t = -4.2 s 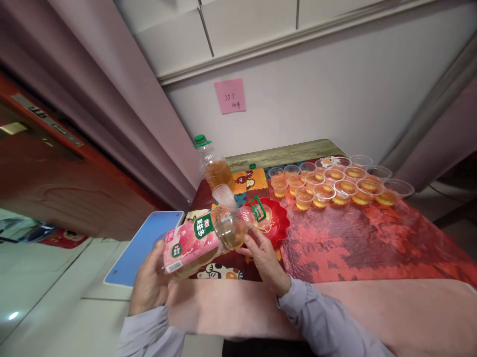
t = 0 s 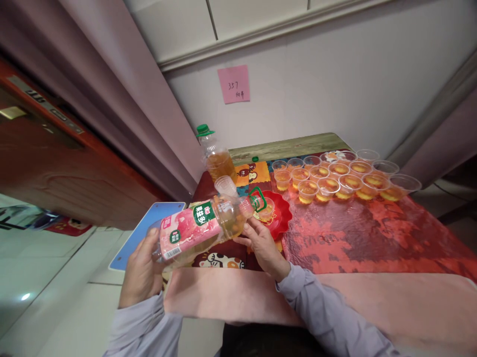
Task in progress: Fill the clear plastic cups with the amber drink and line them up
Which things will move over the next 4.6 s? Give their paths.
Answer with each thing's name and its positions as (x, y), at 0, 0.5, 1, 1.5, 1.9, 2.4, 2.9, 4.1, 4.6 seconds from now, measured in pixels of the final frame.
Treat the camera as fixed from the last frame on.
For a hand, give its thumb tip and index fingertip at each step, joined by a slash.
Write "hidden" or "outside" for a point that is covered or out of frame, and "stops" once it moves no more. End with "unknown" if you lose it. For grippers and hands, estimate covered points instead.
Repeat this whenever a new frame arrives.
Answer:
clear plastic cup: (265, 209) (265, 209) (265, 209) (265, 209) (265, 209) (265, 208) (286, 183) (290, 189) (289, 190)
left hand: (163, 226)/(166, 230) (163, 229)/(168, 228) (174, 236)/(184, 225) (180, 242)/(190, 227) stops
right hand: (243, 223)/(238, 215) (244, 223)/(238, 215) (242, 226)/(242, 205) (247, 230)/(243, 212) (264, 214)/(270, 193) (258, 217)/(266, 202) (275, 185)/(287, 177) (281, 192)/(291, 184) (280, 188)/(290, 177)

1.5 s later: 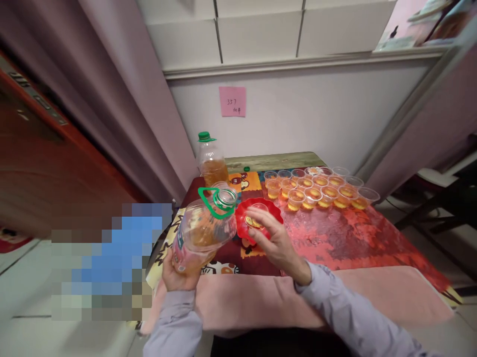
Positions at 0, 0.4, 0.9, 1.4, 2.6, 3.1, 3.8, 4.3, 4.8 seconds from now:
clear plastic cup: (256, 215) (256, 215) (258, 214) (278, 191) (281, 197) stops
clear plastic cup: (221, 193) (221, 193) (221, 193) (221, 193) (221, 193) (221, 193) (222, 193) (220, 184) (258, 215)
right hand: (249, 229)/(245, 213) (259, 219)/(264, 200) (252, 222)/(260, 208) (269, 192)/(279, 186) (273, 200)/(281, 193) (272, 196)/(281, 186) (223, 193)/(222, 195) (220, 187)/(222, 188) (259, 216)/(260, 219)

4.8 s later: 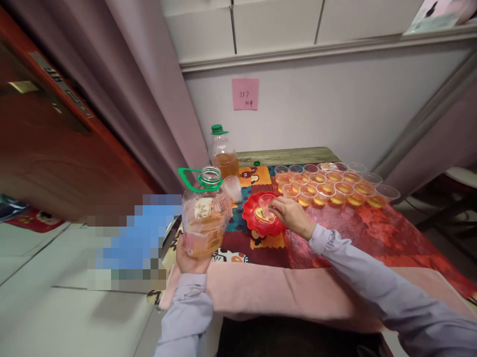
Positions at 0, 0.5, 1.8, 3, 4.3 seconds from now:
large plastic bottle with pink label and green handle: (205, 218) (206, 221) (214, 218) (218, 216) (219, 215)
left hand: (181, 234)/(192, 222) (181, 235)/(191, 224) (177, 219)/(180, 218) (183, 212)/(184, 210) (184, 209)/(183, 210)
right hand: (269, 209)/(270, 212) (279, 214)/(276, 207) (251, 218)/(246, 211) (253, 217)/(249, 210) (254, 216)/(249, 210)

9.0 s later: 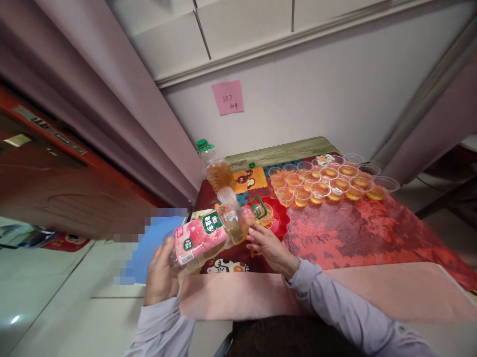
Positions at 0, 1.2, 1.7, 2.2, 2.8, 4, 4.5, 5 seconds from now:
large plastic bottle with pink label and green handle: (212, 234) hidden (192, 242) (191, 240) (188, 237) hidden hidden (198, 237)
clear plastic cup: (265, 214) (263, 216) (262, 216) (365, 215) (385, 201) (388, 207) stops
clear plastic cup: (227, 197) (227, 197) (227, 197) (227, 197) (227, 197) (227, 201) (229, 199) (252, 210)
right hand: (245, 230)/(243, 224) (259, 220)/(264, 204) (257, 220)/(264, 207) (350, 213)/(366, 203) (372, 200)/(394, 193) (230, 203)/(225, 198) (230, 199)/(230, 197) (255, 210)/(260, 210)

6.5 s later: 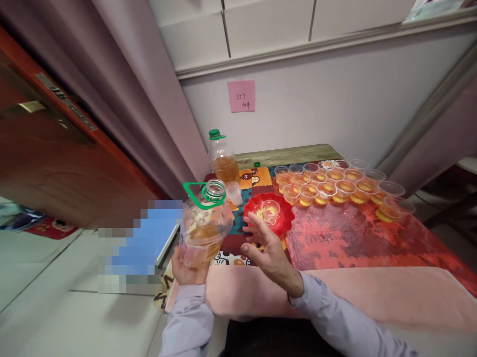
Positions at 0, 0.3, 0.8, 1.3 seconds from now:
large plastic bottle with pink label and green handle: (205, 227) (212, 228) (215, 233) (218, 229)
left hand: (179, 243)/(192, 232) (174, 244)/(185, 235) (177, 240)/(182, 235) (180, 230)/(186, 227)
right hand: (241, 243)/(246, 213) (242, 233)/(248, 205) (248, 230)/(245, 218) (253, 226)/(248, 213)

